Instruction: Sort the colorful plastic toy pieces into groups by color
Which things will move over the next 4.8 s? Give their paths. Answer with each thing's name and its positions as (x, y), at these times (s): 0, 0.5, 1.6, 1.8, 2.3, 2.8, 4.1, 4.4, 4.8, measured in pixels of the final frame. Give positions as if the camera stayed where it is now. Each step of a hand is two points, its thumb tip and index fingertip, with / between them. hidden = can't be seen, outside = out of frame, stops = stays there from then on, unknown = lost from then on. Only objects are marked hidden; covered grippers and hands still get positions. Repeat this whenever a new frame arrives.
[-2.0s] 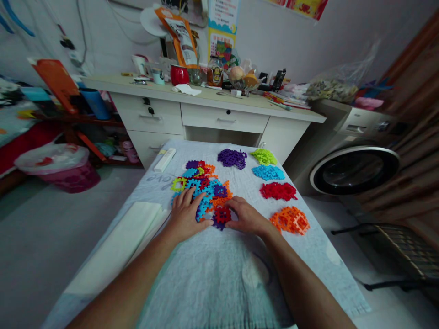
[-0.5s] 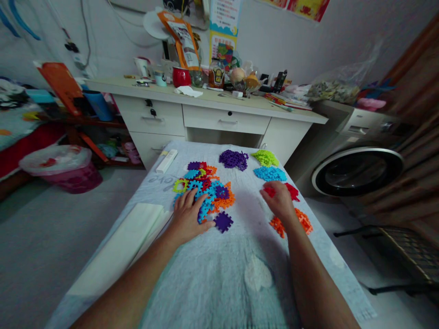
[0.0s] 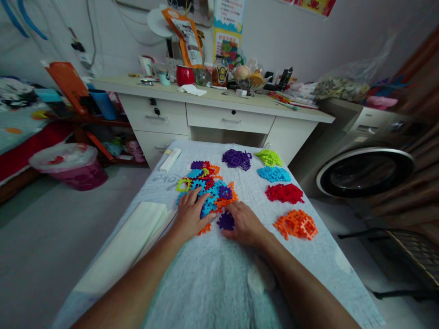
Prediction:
solid purple square piece: (226, 221) (243, 203) (245, 203) (246, 203) (246, 201) (246, 168) hidden hidden hidden
purple window piece: (225, 193) (225, 193) (225, 193) (225, 193) (225, 193) (225, 193) (224, 192) (224, 192) (234, 172)
left hand: (213, 212)/(210, 194) (210, 206)/(209, 193) (207, 203)/(205, 193) (207, 203)/(206, 193) (208, 204)/(204, 191) stops
right hand: (223, 232)/(222, 211) (247, 203)/(243, 206) (243, 209)/(242, 196) (242, 209)/(242, 196) (243, 208)/(244, 195) (242, 173)/(247, 167) (226, 202)/(224, 187) (227, 200)/(225, 189) (233, 177)/(235, 169)

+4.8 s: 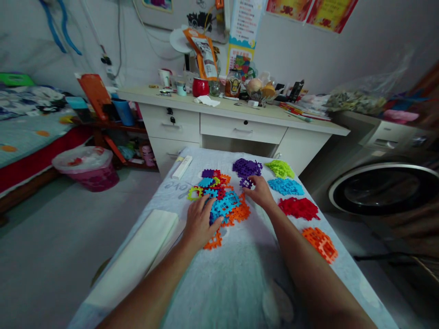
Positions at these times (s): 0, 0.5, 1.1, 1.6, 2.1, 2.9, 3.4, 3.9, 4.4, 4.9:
purple window piece: (246, 183) (249, 163) hidden hidden hidden hidden hidden hidden hidden hidden
light blue plastic piece: hidden hidden (235, 205) (237, 212) (255, 198) (294, 183) hidden hidden hidden hidden
left hand: (219, 216)/(216, 200) (218, 216)/(220, 207) (220, 220)/(226, 210) (214, 213)/(215, 202) (219, 217)/(214, 202) (220, 217)/(214, 202) (224, 223)/(221, 206) (224, 220)/(222, 206) (212, 213)/(216, 204) (217, 184)/(211, 173)
right hand: (245, 188)/(247, 180) (248, 165)/(253, 160) (230, 218)/(229, 199) (232, 221)/(234, 204) (249, 203)/(252, 191) (289, 180)/(290, 177) (244, 217)/(239, 201) (243, 215)/(239, 207) stops

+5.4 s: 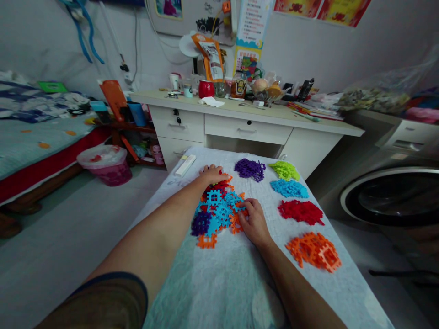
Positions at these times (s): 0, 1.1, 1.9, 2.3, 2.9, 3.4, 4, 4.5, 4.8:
light blue plastic piece: hidden (240, 203) (238, 204) (239, 204) (247, 201) (293, 185) (294, 186) hidden hidden
bunch of blue, purple and orange pieces: (207, 227) (207, 227) (213, 233) (223, 214) (224, 213) (220, 217) stops
left hand: (230, 178)/(222, 171) (219, 216)/(224, 211) (210, 240)/(217, 206) (225, 224)/(223, 196) (217, 213)/(219, 204) (216, 212)/(218, 209) (212, 208)/(213, 202) stops
right hand: (240, 213)/(237, 207) (244, 209)/(242, 206) (243, 211)/(241, 207) (244, 212)/(241, 208) (247, 207)/(244, 202) (290, 186)/(288, 184) (298, 184)/(297, 183) (245, 216)/(243, 206) (243, 215)/(244, 207)

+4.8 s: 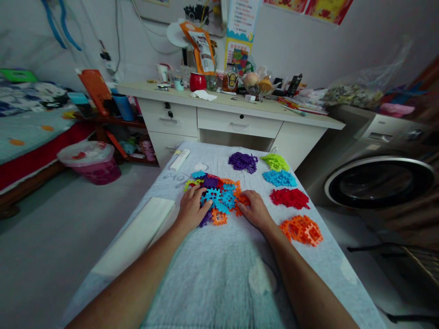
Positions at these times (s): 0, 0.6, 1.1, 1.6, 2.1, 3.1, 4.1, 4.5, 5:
orange plastic piece: (242, 198) (246, 197) (270, 204) (303, 228) hidden hidden hidden hidden hidden
orange plastic piece: hidden hidden (245, 210) (245, 210) (245, 210) (247, 211) (282, 226) (285, 226) hidden
right hand: (238, 203)/(239, 196) (246, 203)/(242, 192) (276, 215)/(263, 196) (302, 233)/(291, 215) (278, 223)/(271, 210) (250, 215)/(248, 215) (282, 224)/(276, 229) (287, 225)/(278, 224) (272, 219)/(264, 214)

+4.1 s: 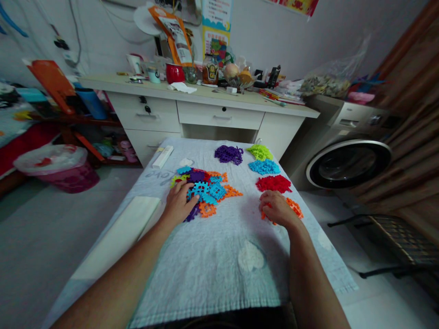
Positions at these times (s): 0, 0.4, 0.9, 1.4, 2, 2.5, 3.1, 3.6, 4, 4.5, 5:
orange plastic piece: (235, 193) (235, 193) (235, 193) (233, 198) (261, 204) (279, 209) hidden hidden hidden hidden hidden
orange plastic piece: hidden hidden hidden (228, 190) (228, 190) (228, 190) (228, 190) (228, 191) (232, 199) (253, 199) (288, 211)
right hand: (266, 207)/(261, 212) (270, 208)/(263, 208) (257, 204)/(250, 200) (239, 199)/(235, 196) (268, 198)/(262, 198) (281, 203)/(277, 205) (250, 204)/(245, 196) (233, 204)/(228, 192) (232, 206)/(231, 203) (249, 203)/(250, 193) (286, 216)/(282, 203)

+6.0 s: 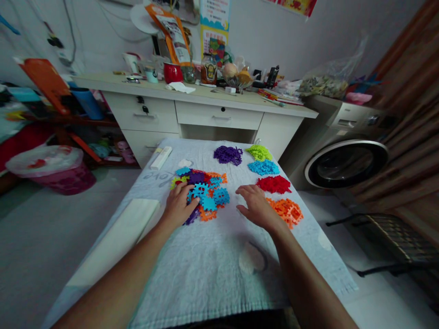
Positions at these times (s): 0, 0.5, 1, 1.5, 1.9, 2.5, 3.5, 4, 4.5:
light blue plastic piece: (221, 196) (222, 199) (248, 176) (262, 160) (262, 164) hidden hidden hidden hidden
light blue window piece: hidden hidden (223, 201) (223, 201) (223, 201) (223, 201) (240, 177) (263, 162) (258, 165)
right hand: (238, 206)/(234, 194) (223, 207)/(219, 199) (249, 176)/(248, 171) (262, 161)/(262, 158) (265, 164)/(264, 162) (256, 169)/(254, 168) (243, 176)/(244, 182) (266, 163)/(267, 161) (263, 164)/(261, 162)

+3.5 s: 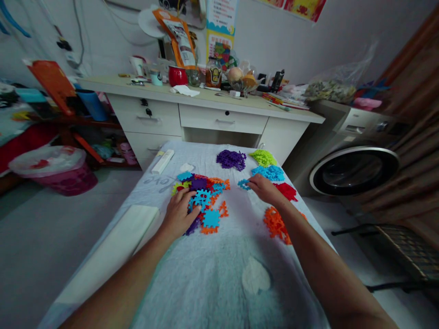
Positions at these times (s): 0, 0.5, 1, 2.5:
light blue window piece: (244, 185) (268, 168) (263, 171) hidden
orange plastic piece: (223, 209) (223, 209) (223, 209) (255, 205)
right hand: (247, 184)/(248, 190) (271, 169)/(272, 167) (268, 170)/(266, 169) (259, 200)/(254, 199)

